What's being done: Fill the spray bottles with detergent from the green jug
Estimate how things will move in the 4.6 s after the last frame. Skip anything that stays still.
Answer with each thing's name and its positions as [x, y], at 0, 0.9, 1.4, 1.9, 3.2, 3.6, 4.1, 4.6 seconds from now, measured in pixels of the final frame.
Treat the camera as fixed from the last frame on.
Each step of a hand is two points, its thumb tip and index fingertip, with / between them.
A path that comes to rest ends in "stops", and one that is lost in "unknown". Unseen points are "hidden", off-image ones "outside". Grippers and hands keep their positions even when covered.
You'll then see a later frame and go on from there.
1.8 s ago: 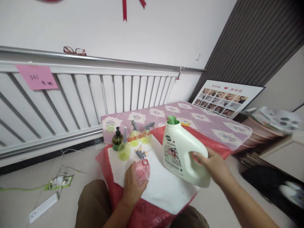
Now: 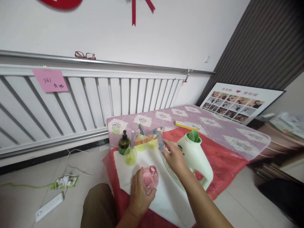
gray spray head with peach trigger: [161, 141] [161, 157] [155, 162] [155, 164] stops
left hand: [149, 187]/[142, 168] [150, 188]/[141, 168] [150, 188]/[142, 168] [150, 189]/[143, 168] [151, 190]/[143, 169] [152, 190]/[143, 169] [150, 187]/[143, 169] [150, 177]/[147, 164]
right hand: [161, 147]/[159, 141] [158, 165]/[155, 159] [152, 170]/[149, 163] [151, 171]/[149, 164] [151, 172]/[148, 167] [150, 172]/[149, 167] [149, 170]/[152, 168] [150, 172]/[152, 169]

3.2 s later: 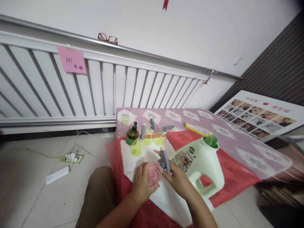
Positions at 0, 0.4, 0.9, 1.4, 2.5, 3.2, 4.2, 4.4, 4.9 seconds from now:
clear pink bottle: [154, 174] [153, 174] [153, 174] [155, 171] [159, 178] stops
left hand: [154, 183]/[150, 163] [155, 184]/[150, 163] [154, 181]/[149, 163] [158, 171]/[156, 159] [163, 168]/[163, 166] [162, 167]/[165, 164] [159, 168]/[162, 163] [160, 168]/[162, 162] [158, 168]/[159, 157]
right hand: [160, 168]/[157, 162] [158, 167]/[158, 162] [157, 165]/[160, 164] [158, 167]/[160, 165] [158, 167]/[159, 162] [180, 165]/[180, 151] [173, 152]/[169, 154] [167, 166]/[162, 162] [159, 166]/[157, 161]

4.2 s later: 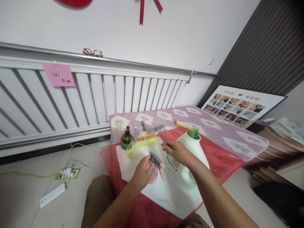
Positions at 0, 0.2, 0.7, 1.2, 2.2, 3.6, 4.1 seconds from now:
left hand: [153, 166]/[154, 161] [153, 165]/[155, 160] [152, 166]/[152, 156] [152, 168]/[155, 160] stops
right hand: [162, 149]/[159, 151] [159, 162]/[154, 159] [152, 164]/[150, 159] [154, 166]/[151, 161] [155, 165]/[151, 163] [154, 165]/[150, 160] [152, 165]/[149, 161]

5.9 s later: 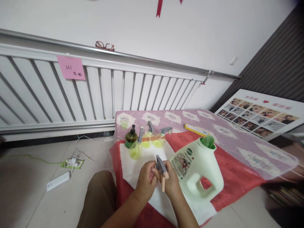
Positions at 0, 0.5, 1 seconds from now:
right hand: [152, 168]/[159, 168] [159, 169]/[156, 164] [158, 170]/[157, 164]

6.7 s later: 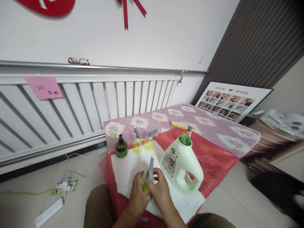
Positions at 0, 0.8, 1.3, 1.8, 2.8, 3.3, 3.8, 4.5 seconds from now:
clear yellow bottle: [147, 184] [148, 184] [148, 185] [147, 185] [136, 174] hidden hidden [135, 177]
gray spray head with pale green trigger: [151, 170] [177, 137] [139, 159] [137, 164] stops
yellow spray bottle with gray head: [137, 143] [137, 143] [137, 143] [137, 143] [138, 130] [140, 131] [132, 125] [136, 141]
left hand: [148, 188]/[142, 172] [149, 192]/[142, 173] [149, 193]/[141, 174] [148, 193]/[141, 174] [137, 177]/[133, 167] unknown
right hand: [147, 177]/[149, 173] [167, 145]/[168, 138] [141, 160]/[140, 157] [153, 168]/[149, 162] [131, 133]/[132, 130] [136, 131]/[138, 128] [131, 130]/[134, 122] [132, 142]/[138, 135]

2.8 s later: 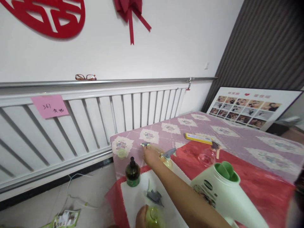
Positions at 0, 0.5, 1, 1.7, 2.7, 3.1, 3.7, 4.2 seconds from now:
pale green detergent jug: [227, 199] [227, 199] [227, 199] [227, 199] [227, 199] [228, 213] [226, 212] [235, 212]
clear yellow bottle: [154, 218] hidden hidden [154, 220] [150, 221] [149, 219] [177, 226] outside
yellow spray bottle with gray head: [150, 148] [151, 148] [143, 142] [149, 164] stops
right hand: [142, 154]/[143, 150] [147, 149]/[149, 145] [142, 149]/[145, 139] [145, 165]/[151, 156] outside outside outside/[240, 220] [259, 227]/[253, 218]

